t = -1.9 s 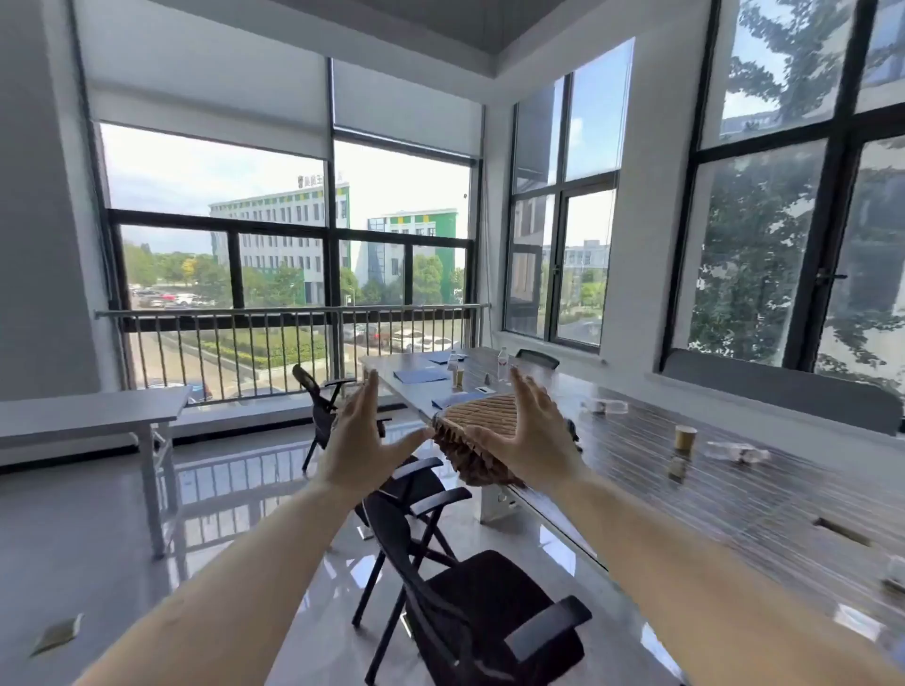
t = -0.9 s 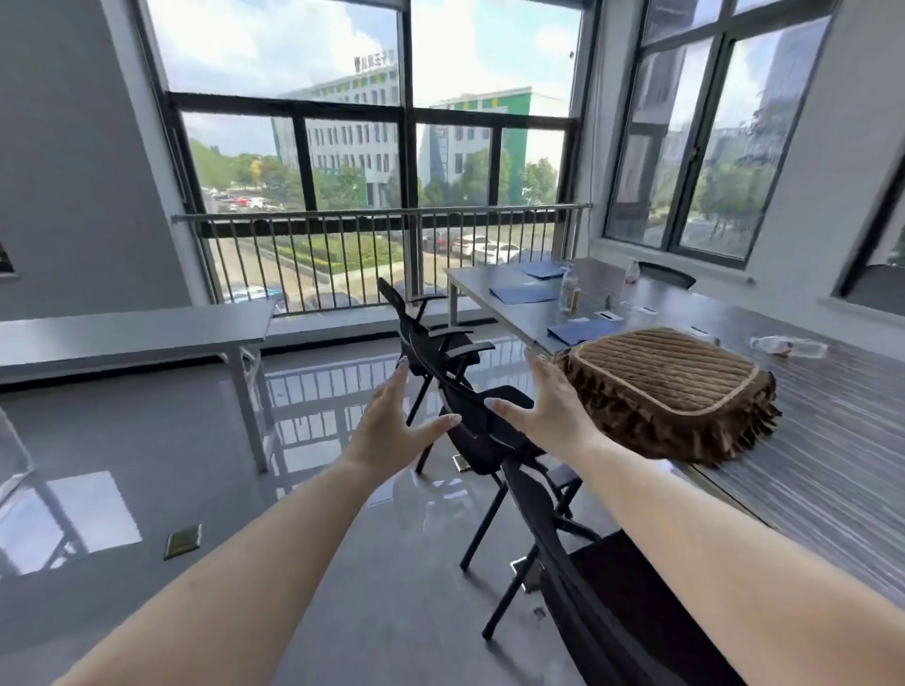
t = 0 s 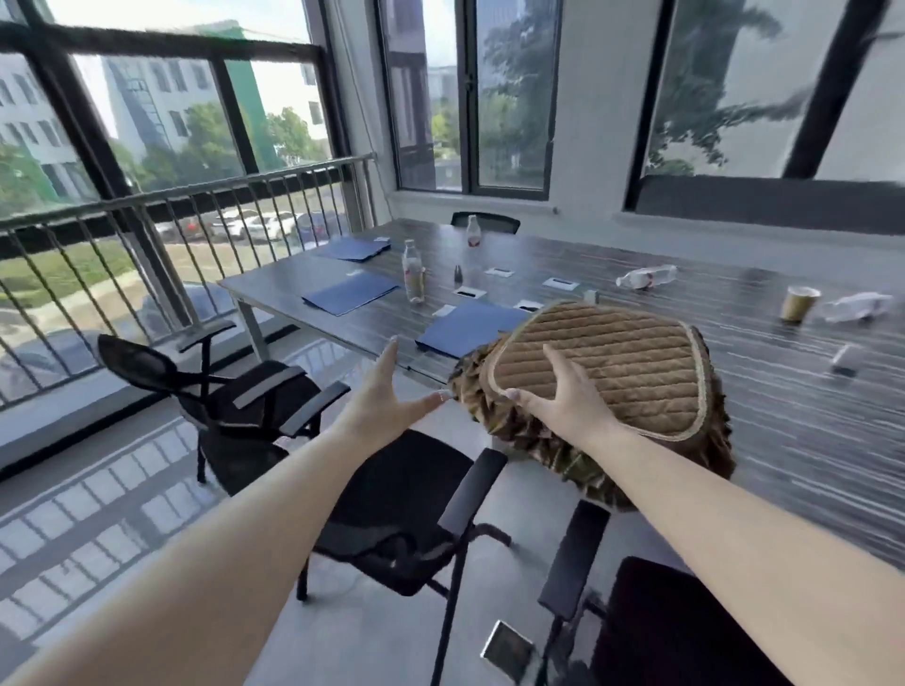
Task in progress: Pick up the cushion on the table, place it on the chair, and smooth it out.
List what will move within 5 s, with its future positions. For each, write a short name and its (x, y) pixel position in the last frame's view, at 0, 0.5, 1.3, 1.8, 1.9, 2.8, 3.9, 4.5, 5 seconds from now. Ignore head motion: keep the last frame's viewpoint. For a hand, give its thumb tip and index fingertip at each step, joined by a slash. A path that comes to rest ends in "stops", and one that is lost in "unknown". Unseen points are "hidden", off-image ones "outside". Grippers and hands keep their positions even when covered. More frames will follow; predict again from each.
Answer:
brown quilted cushion: (605, 362) (605, 362) (596, 359) (590, 363) (583, 362) (221, 316) (128, 254) (144, 233) (123, 250)
left hand: (446, 393)/(394, 334) (491, 353)/(478, 320) (532, 356)/(501, 336) (521, 339)/(503, 343) (515, 335)/(494, 341) (126, 316)/(111, 326) (62, 272)/(55, 281) (122, 236)/(124, 229) (113, 206)/(120, 205)
right hand: (507, 391)/(544, 346) (581, 380)/(636, 368) (652, 389)/(700, 387) (667, 386)/(706, 390) (660, 380)/(693, 385) (311, 325)/(342, 327) (195, 248)/(216, 246) (165, 226)/(179, 216) (142, 223)/(139, 196)

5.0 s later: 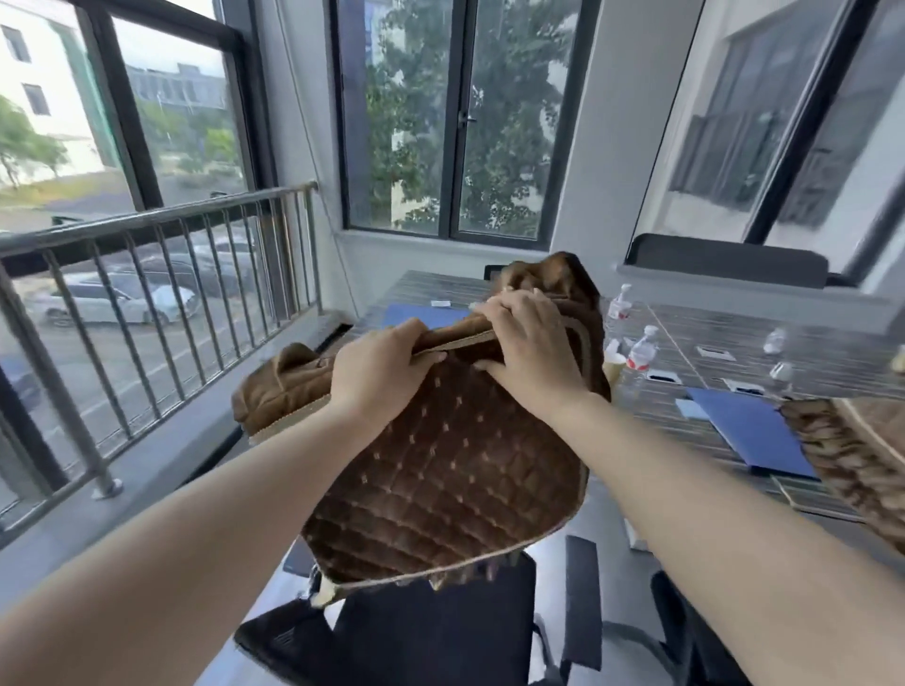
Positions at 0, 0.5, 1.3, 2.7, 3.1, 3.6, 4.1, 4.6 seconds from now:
brown quilted cushion: (445, 446) (475, 367) (440, 538) (443, 583) (437, 605) (436, 592) stops
left hand: (438, 343)/(423, 334) (360, 307)/(355, 326) (329, 464)/(320, 482) (388, 554)/(364, 547) (374, 589)/(351, 574) (411, 576)/(406, 532) (414, 579)/(420, 536) (401, 635)/(410, 584)
right hand: (480, 370)/(481, 312) (575, 452)/(637, 480) (544, 549)/(579, 577) (511, 589)/(538, 607) (504, 632)/(534, 653) (469, 587)/(495, 561) (450, 585)/(467, 548) (437, 651)/(454, 599)

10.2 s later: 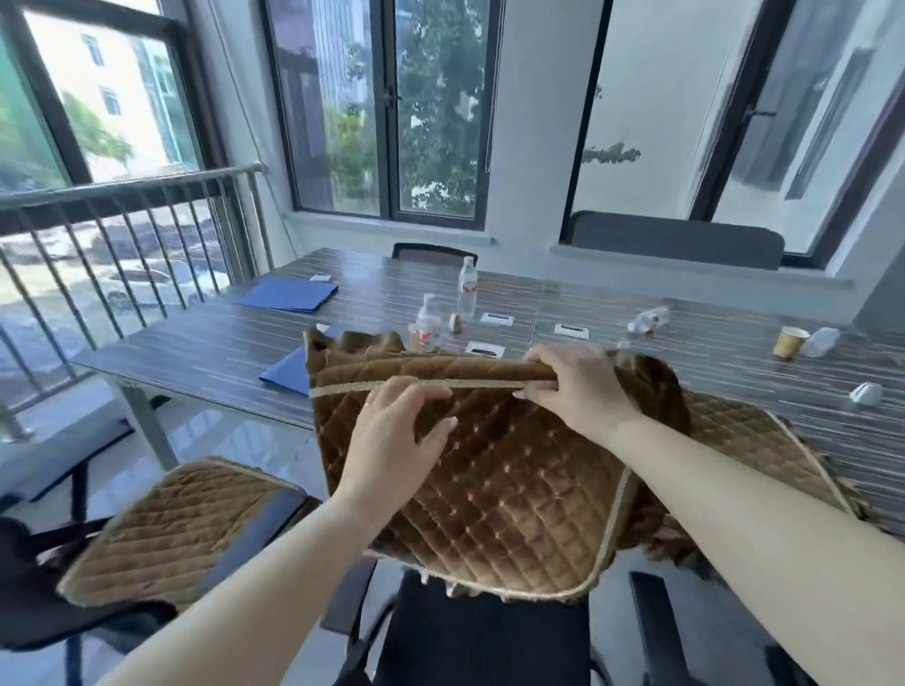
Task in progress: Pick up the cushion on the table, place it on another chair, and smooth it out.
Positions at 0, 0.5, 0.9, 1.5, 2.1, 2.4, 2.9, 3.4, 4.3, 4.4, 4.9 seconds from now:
brown quilted cushion: (488, 474) (461, 522) (482, 499) (478, 669) (508, 659) (503, 606) (496, 647) (495, 655) (493, 644) stops
left hand: (451, 419)/(445, 393) (443, 394)/(420, 419) (370, 382)/(387, 412) (365, 540)/(359, 567) (426, 567)/(406, 566) (431, 561)/(412, 555) (415, 629)/(395, 615) (420, 629)/(391, 610) (477, 653)/(470, 605) (475, 678)/(461, 627) (474, 678)/(459, 637)
right hand: (517, 389)/(525, 369) (523, 411)/(560, 346) (591, 520)/(655, 540) (609, 672)/outside (610, 630)/(629, 617) (586, 593)/(602, 578) (577, 675)/(602, 643) (572, 679)/(605, 657) (502, 670)/(523, 622) outside/(521, 642) outside/(520, 654)

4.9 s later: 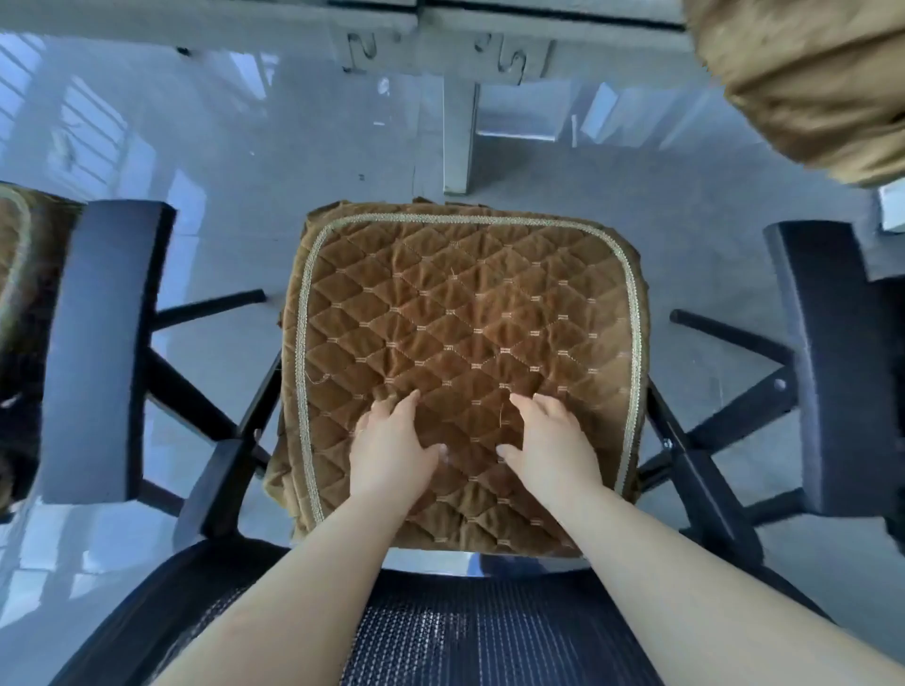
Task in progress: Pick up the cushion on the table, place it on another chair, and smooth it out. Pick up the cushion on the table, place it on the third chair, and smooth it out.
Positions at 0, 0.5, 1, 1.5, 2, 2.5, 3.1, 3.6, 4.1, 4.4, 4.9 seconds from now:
brown quilted cushion: (806, 78) (806, 78) (806, 78) (806, 78) (806, 78) outside outside outside hidden hidden hidden
left hand: (445, 442)/(411, 384) (823, 336)/(649, 227) unknown
right hand: (498, 440)/(516, 385) outside unknown

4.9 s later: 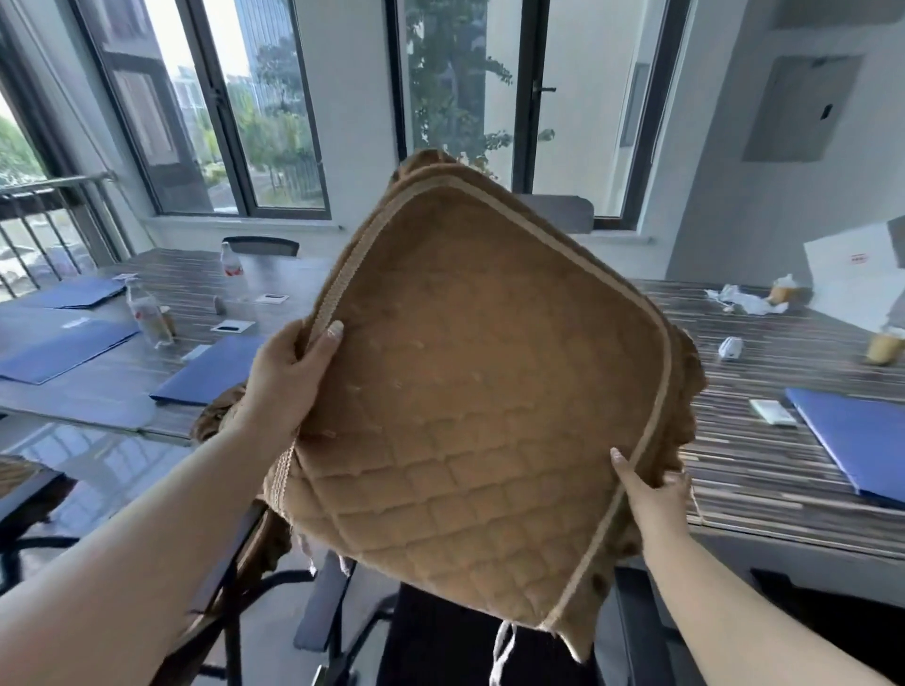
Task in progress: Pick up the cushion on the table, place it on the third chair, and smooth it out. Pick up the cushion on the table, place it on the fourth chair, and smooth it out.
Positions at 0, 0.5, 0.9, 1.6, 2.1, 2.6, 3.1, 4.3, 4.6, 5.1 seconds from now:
brown quilted cushion: (474, 396) (493, 558) (489, 665) (476, 607) (474, 610) (422, 551) stops
brown quilted cushion: (219, 414) (219, 414) (219, 414) (219, 414) (219, 414) (219, 414) (219, 414) (219, 414) (219, 414) (270, 363)
left hand: (344, 319)/(347, 326) (366, 480)/(345, 490) (388, 620)/(354, 619) (413, 632)/(380, 635) (414, 645)/(387, 598) (461, 630)/(461, 577) outside/(449, 638) (252, 436)/(250, 437) (246, 397)/(242, 394) (263, 400)/(239, 399)
right hand: (607, 440)/(664, 470) (619, 552)/(642, 557) (602, 651)/(637, 651) (563, 645)/(602, 635) (551, 658)/(585, 636) (490, 637)/(500, 591) outside/(497, 653) (374, 439)/(386, 433) (362, 422)/(393, 416) (376, 422)/(416, 423)

